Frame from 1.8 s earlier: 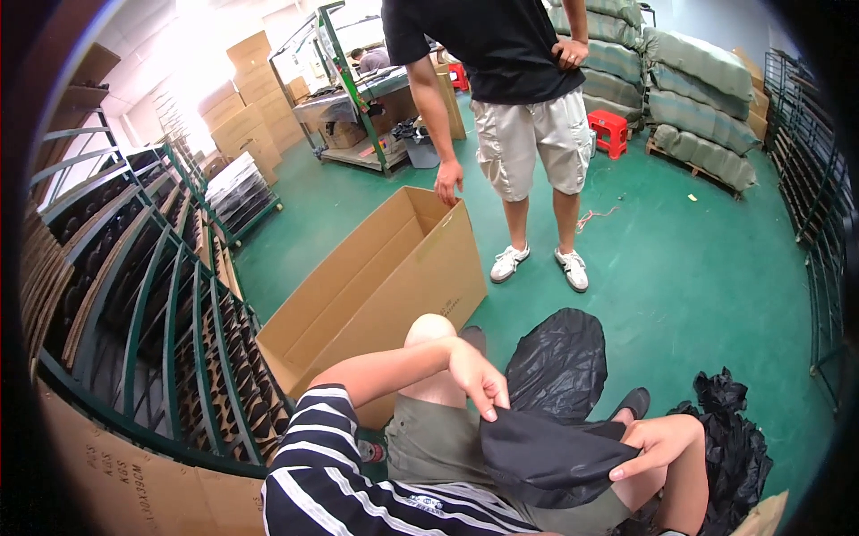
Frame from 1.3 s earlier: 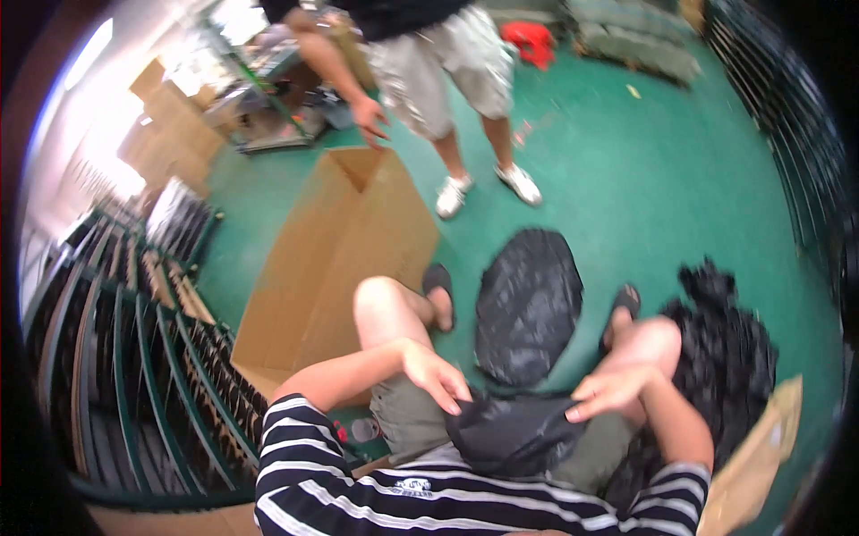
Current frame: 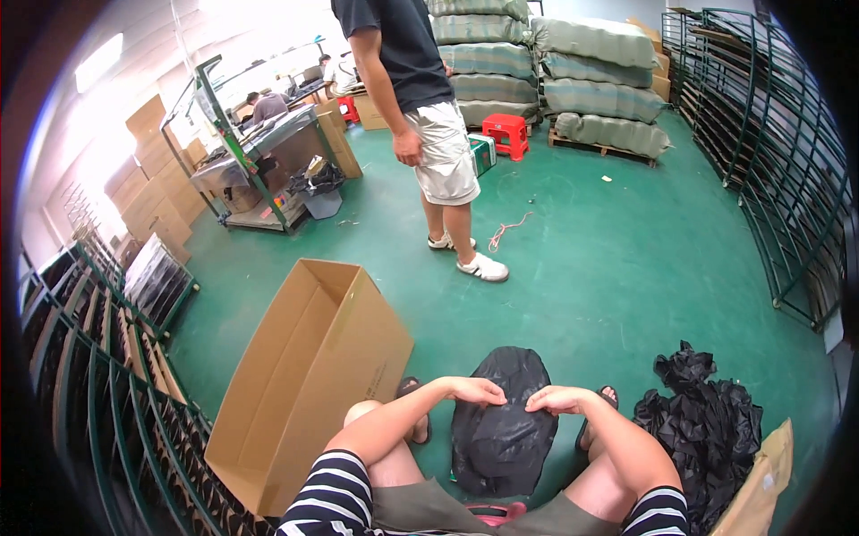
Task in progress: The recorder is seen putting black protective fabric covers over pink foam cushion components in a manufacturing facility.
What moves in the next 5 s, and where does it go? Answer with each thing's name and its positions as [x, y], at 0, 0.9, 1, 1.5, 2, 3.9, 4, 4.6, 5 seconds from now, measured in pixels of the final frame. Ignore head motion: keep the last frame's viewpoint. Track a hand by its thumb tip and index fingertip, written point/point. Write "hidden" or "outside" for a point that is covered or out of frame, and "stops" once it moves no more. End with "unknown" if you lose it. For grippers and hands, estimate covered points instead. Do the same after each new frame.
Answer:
black fabric cover: [502, 440] [498, 446] [500, 446] [504, 423] [505, 434] [515, 417] [518, 417] [512, 419] [511, 419]
left hand: [504, 403]/[501, 411] [481, 416]/[473, 419] [470, 417]/[462, 417] [480, 360]/[484, 364] [486, 361]/[493, 371] [467, 428]/[459, 421] stops
right hand: [527, 410]/[525, 414] [537, 422]/[542, 423] [541, 423]/[543, 425] [541, 375]/[539, 379] [553, 377]/[548, 385] [549, 449]/[560, 433] stops

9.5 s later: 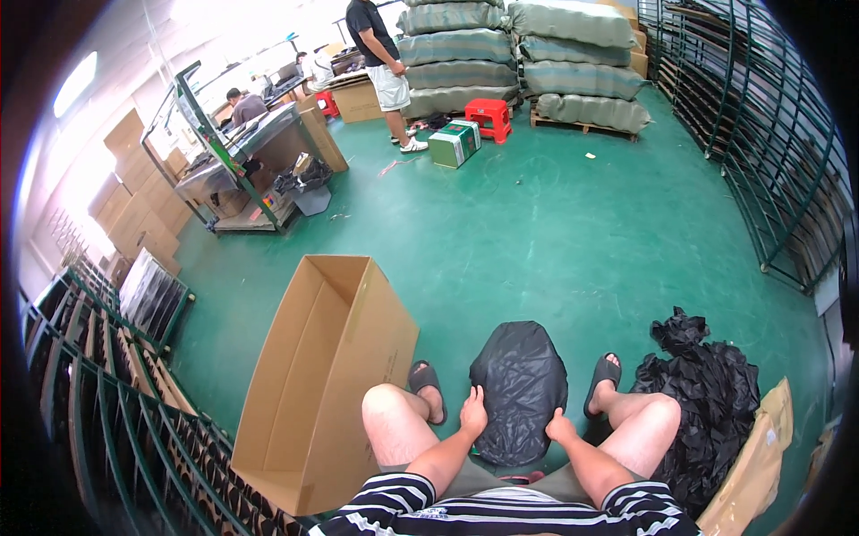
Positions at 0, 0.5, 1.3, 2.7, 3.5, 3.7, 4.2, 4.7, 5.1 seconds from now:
left hand: [477, 409]/[478, 386] [480, 411]/[478, 386] [479, 412]/[475, 387] [389, 459]/[382, 456] [477, 527]/[466, 524] [479, 527]/[469, 524] [475, 525]/[468, 527] [480, 527]/[474, 526] [484, 534]/[476, 531]
right hand: [551, 423]/[559, 415] [549, 430]/[559, 421] [548, 429]/[555, 422] [551, 435]/[544, 410] [567, 433]/[554, 422] [564, 435]/[551, 427] [563, 433]/[555, 425] [567, 438]/[560, 429] [553, 453]/[544, 430]

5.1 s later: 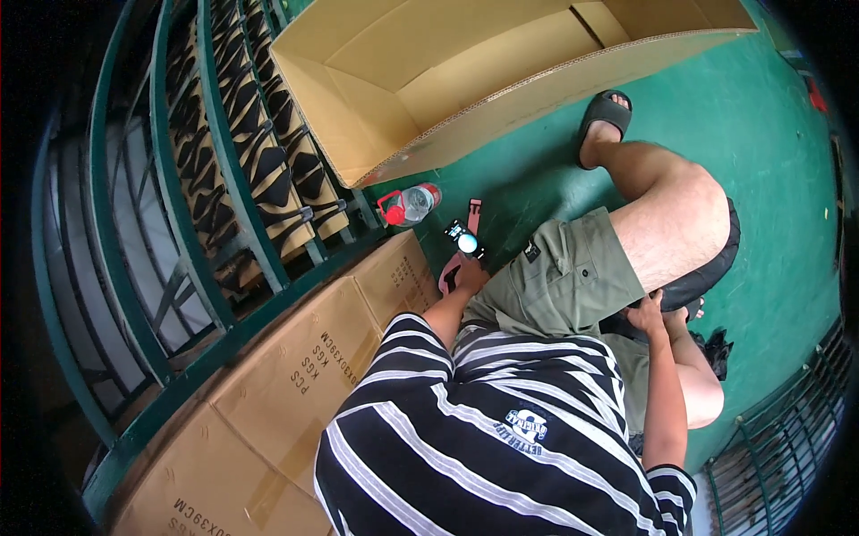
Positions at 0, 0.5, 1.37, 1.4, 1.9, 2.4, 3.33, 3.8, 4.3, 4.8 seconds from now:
left hand: [483, 275]/[479, 264] [506, 165]/[493, 158] [598, 266]/[629, 262] [595, 268]/[626, 264] [587, 267]/[618, 265] [601, 281]/[647, 265] [588, 275]/[637, 264] [592, 265]/[639, 264] [611, 279]/[635, 261] [634, 358]/[644, 353]
right hand: [620, 314]/[636, 287] [615, 297]/[646, 272] [620, 279]/[628, 269] [619, 279]/[625, 271] [604, 292]/[639, 272] [601, 295]/[640, 273] [597, 292]/[640, 267] [597, 284]/[643, 266] [596, 287]/[645, 266] [624, 283]/[649, 270]

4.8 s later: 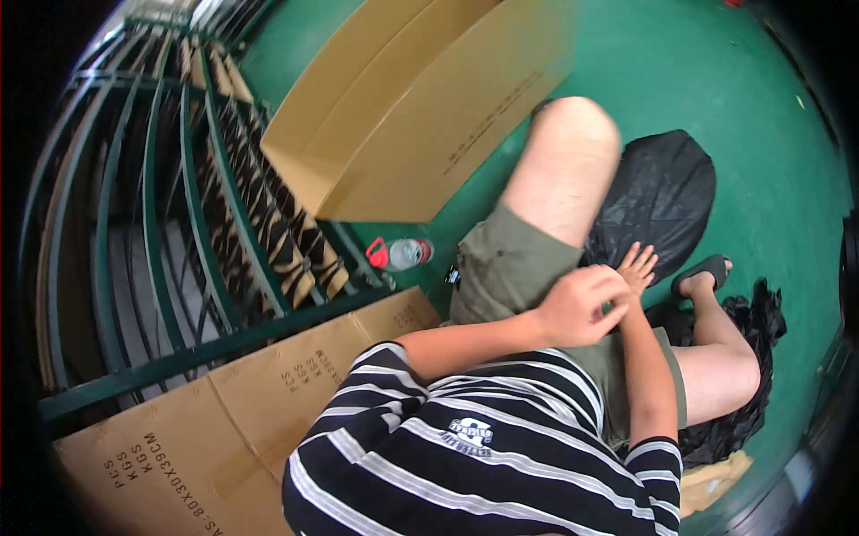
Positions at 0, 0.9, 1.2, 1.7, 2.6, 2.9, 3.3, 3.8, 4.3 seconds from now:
left hand: [618, 304]/[623, 291] [650, 232]/[647, 198] [618, 235]/[620, 205] [601, 232]/[601, 204] [601, 234]/[604, 204] [609, 232]/[609, 200] [613, 263]/[637, 246] [592, 255]/[605, 247] [583, 267]/[608, 256]
right hand: [619, 268]/[636, 243] [571, 283]/[596, 259] [647, 248]/[661, 262] [638, 261]/[646, 281] [636, 261]/[645, 281] [641, 257]/[648, 278] [645, 250]/[667, 281] [639, 250]/[642, 233] [695, 350]/[695, 355]

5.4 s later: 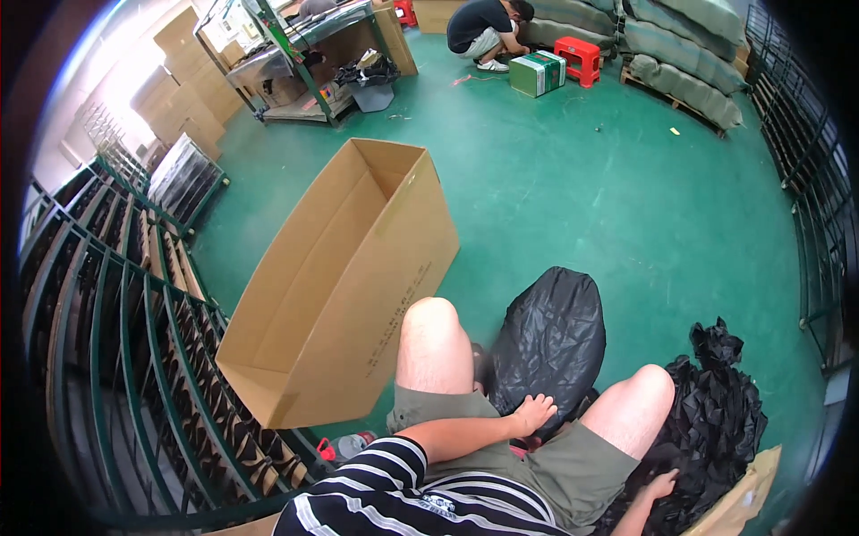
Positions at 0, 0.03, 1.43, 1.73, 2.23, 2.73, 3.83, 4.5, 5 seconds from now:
black fabric cover: [663, 462] [670, 461] [550, 362] [542, 357] [544, 335] [527, 339] [538, 339] [555, 369] [550, 382]
left hand: [538, 422]/[550, 410] [536, 425]/[549, 410] [544, 366]/[550, 337] [527, 365]/[527, 339] [469, 301]/[468, 290] [459, 301]/[454, 271] [534, 312]/[539, 277] [559, 360]/[559, 332] [507, 345]/[526, 322]
right hand: [680, 465]/[676, 469] [689, 462]/[683, 465] [556, 364]/[555, 351] [549, 358]/[548, 356] [610, 332]/[598, 328] [598, 340]/[588, 331] [627, 432]/[585, 429] [568, 371]/[605, 321] [576, 371]/[575, 374]

